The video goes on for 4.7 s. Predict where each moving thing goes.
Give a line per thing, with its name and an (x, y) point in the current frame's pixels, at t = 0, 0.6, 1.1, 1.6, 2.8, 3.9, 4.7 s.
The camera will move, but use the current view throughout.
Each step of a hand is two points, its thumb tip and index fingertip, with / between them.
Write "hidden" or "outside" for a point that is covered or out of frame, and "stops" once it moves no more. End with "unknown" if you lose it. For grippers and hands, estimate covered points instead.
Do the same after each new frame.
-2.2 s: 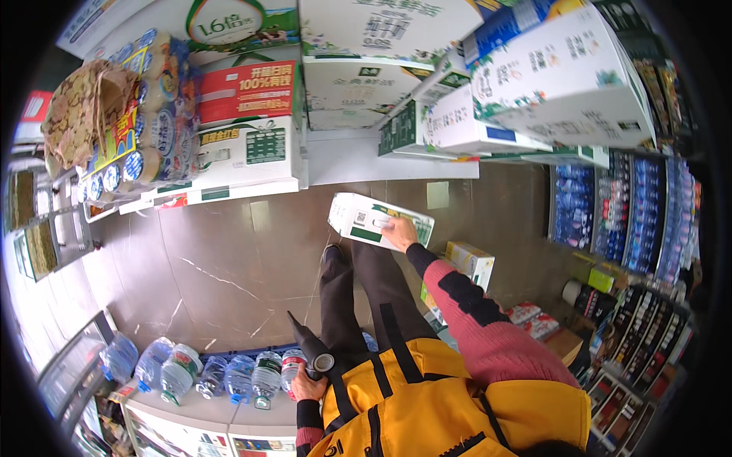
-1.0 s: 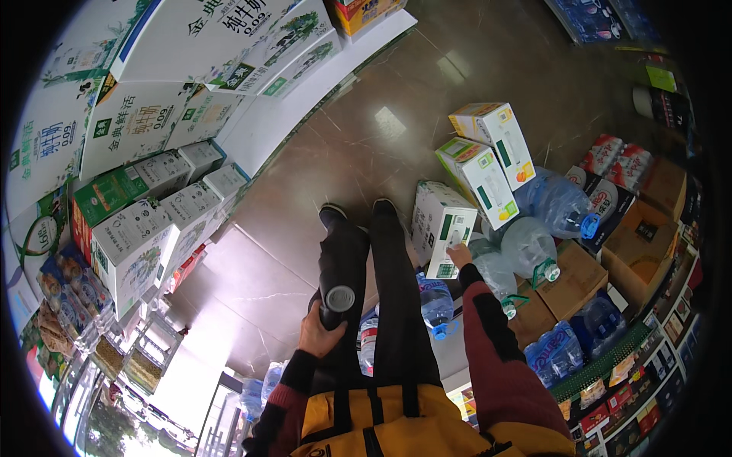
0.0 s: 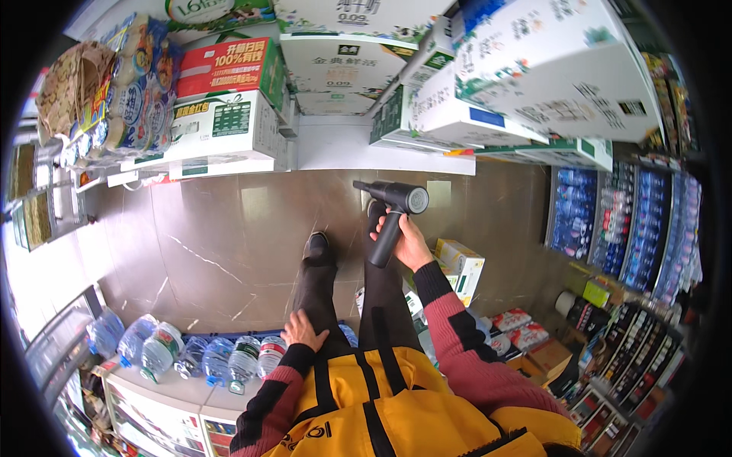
black handheld vacuum cleaner: (396, 200) (342, 158) (336, 163) (337, 165) (332, 129) (378, 143) (384, 153)
left hand: (327, 330)/(303, 311) (362, 309)/(332, 321) (363, 310)/(332, 321) (360, 308)/(332, 319) (362, 309)/(335, 320) stops
right hand: (404, 214)/(389, 211) (343, 169)/(337, 169) (330, 178)/(329, 175) (331, 183)/(335, 176) (326, 145)/(331, 144) (359, 151)/(369, 151) (372, 167)/(380, 165)

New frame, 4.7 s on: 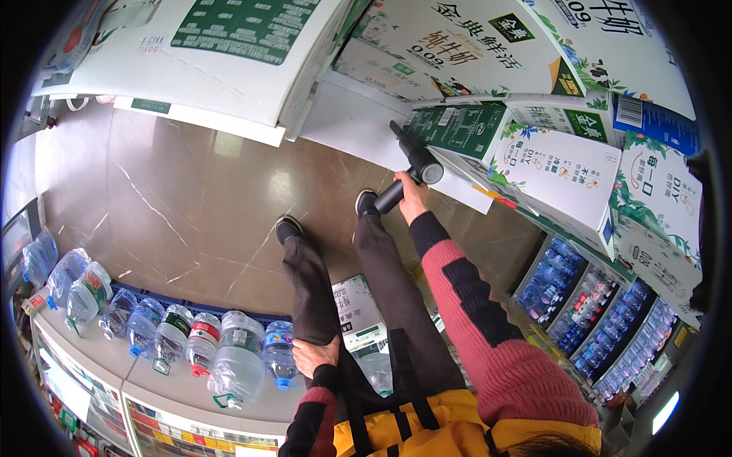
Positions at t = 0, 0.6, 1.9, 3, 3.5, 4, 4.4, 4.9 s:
black handheld vacuum cleaner: (419, 161) (406, 195) (403, 141) (353, 170) (403, 161) (393, 180) (369, 216) (374, 268)
left hand: (334, 340)/(300, 345) (335, 341)/(302, 346) (335, 340)/(299, 345) (337, 341)/(297, 344) (334, 339)/(302, 343) (331, 335)/(300, 340) (322, 341)/(297, 341) (289, 329)/(279, 322)
right hand: (397, 172)/(406, 172) (390, 212)/(397, 207) (382, 156)/(390, 156) (340, 193)/(344, 189) (388, 179)/(393, 179) (381, 195)/(385, 191) (377, 238)/(363, 238) (378, 296)/(350, 286)

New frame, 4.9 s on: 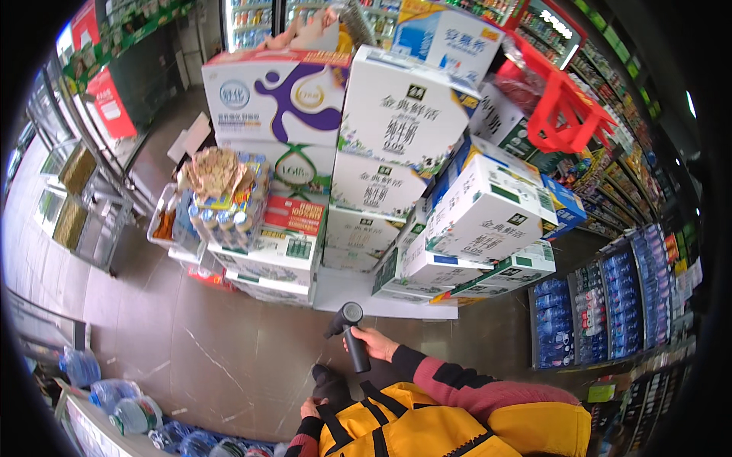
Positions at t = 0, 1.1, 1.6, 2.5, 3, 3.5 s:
black handheld vacuum cleaner: (349, 320) (306, 339) (279, 381) (276, 361) (273, 358) (270, 356)
white milk box with blue label: (403, 114) (403, 114) (403, 114) (403, 109) (410, 105) (422, 114)
left hand: (327, 399)/(320, 401) (321, 377)/(314, 373) (311, 404)/(303, 403) (301, 389)/(292, 388) unknown
right hand: (353, 328)/(344, 334) (420, 238)/(413, 234) (406, 64)/(409, 52) (393, 75)/(416, 74) (394, 78)/(417, 79) (403, 106)/(428, 110)

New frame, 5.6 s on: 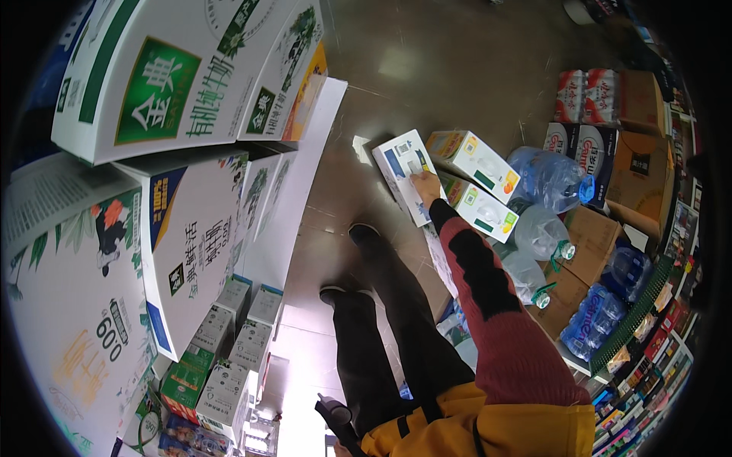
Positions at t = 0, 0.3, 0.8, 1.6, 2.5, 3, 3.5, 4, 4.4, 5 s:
black handheld vacuum cleaner: (336, 416) (333, 412) (332, 409) (324, 390) (324, 386) (335, 375) (323, 370) (324, 381) (332, 384) (338, 401)
white milk box with blue label: (408, 175) (407, 155) (405, 115) (398, 122) stops
white milk box with blue label: hidden hidden hidden hidden outside hidden hidden (395, 415) (468, 132) (442, 96)
left hand: (359, 430)/(352, 430) (357, 422)/(349, 421) (355, 418)/(347, 417) (355, 408)/(348, 404) (355, 399)/(348, 397) (358, 386)/(354, 384) (340, 392)/(337, 389) (345, 402)/(339, 398) (350, 408)/(343, 405) (359, 426)/(351, 424)
right hand: (411, 175)/(417, 180) (416, 148)/(423, 157) (406, 133)/(411, 125) (147, 408)/(140, 404) (99, 396)/(90, 381) (109, 444)/(117, 444) outside (381, 294)/(404, 293) (450, 123)/(456, 139) (442, 99)/(442, 109)

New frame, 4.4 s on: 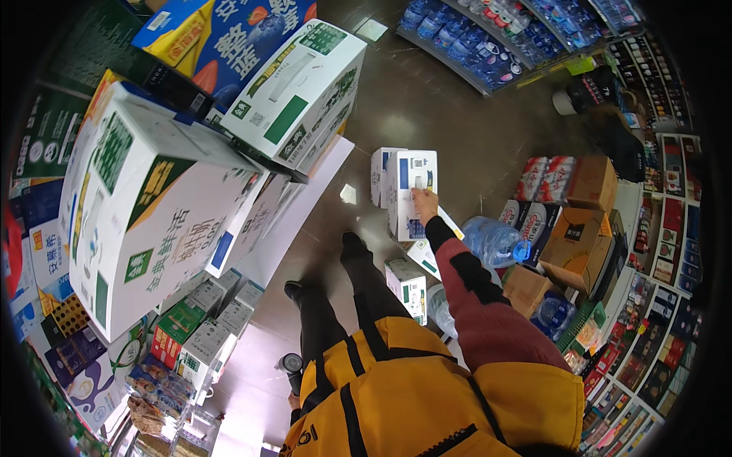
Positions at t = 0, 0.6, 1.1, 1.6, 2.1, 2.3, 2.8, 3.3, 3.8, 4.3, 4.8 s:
black handheld vacuum cleaner: (291, 364) (294, 378) (304, 373) (296, 356) (260, 381) (216, 372) (139, 362) (123, 308) (140, 294) (133, 297) (225, 353)
white milk box with blue label: (413, 194) (408, 176) (410, 177) (398, 182) stops
left hand: (302, 388)/(296, 386) (307, 402)/(300, 401) (317, 396)/(309, 397) (321, 376)/(311, 375) (290, 403)/(279, 398) (255, 394)/(246, 385) (255, 392)/(246, 382) (261, 396)/(259, 391) (262, 394)/(261, 389) (256, 389)/(256, 385) (261, 378)/(242, 362)
right hand: (412, 188)/(415, 199) (413, 172)/(413, 178) (418, 183)/(421, 183) (380, 212)/(380, 214) (261, 361)/(258, 349) (243, 408)/(237, 392) (159, 381)/(157, 373) (138, 325)/(133, 311) (153, 310)/(147, 292) (144, 315)/(142, 297) (231, 387)/(231, 376)

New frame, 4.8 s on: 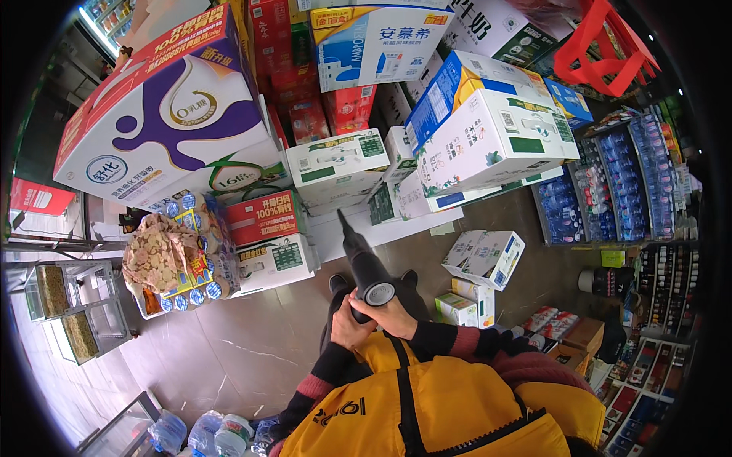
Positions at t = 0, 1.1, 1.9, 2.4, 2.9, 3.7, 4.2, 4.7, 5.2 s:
black handheld vacuum cleaner: (368, 272) (320, 350) (310, 354) (314, 350) (333, 351) (369, 327) (405, 272) (358, 181) (335, 162)
white milk box with green label: (339, 166) (344, 178) (403, 265) (455, 268) (455, 251) (460, 246) stops
left hand: (379, 318)/(358, 294) (334, 381)/(319, 369) (315, 377)/(305, 371) (321, 371)/(306, 369) (341, 379)/(328, 373) (374, 355)/(360, 348) (416, 306)/(395, 296) (352, 358)/(348, 356) (331, 367)/(328, 365)
right hand: (355, 306)/(353, 297) (339, 187)/(350, 180) (391, 267)/(403, 273) (450, 263)/(448, 271) (456, 251)/(454, 257) (453, 262)/(454, 266) (402, 291)/(397, 291) (350, 197)/(354, 188) (322, 174)/(326, 173)

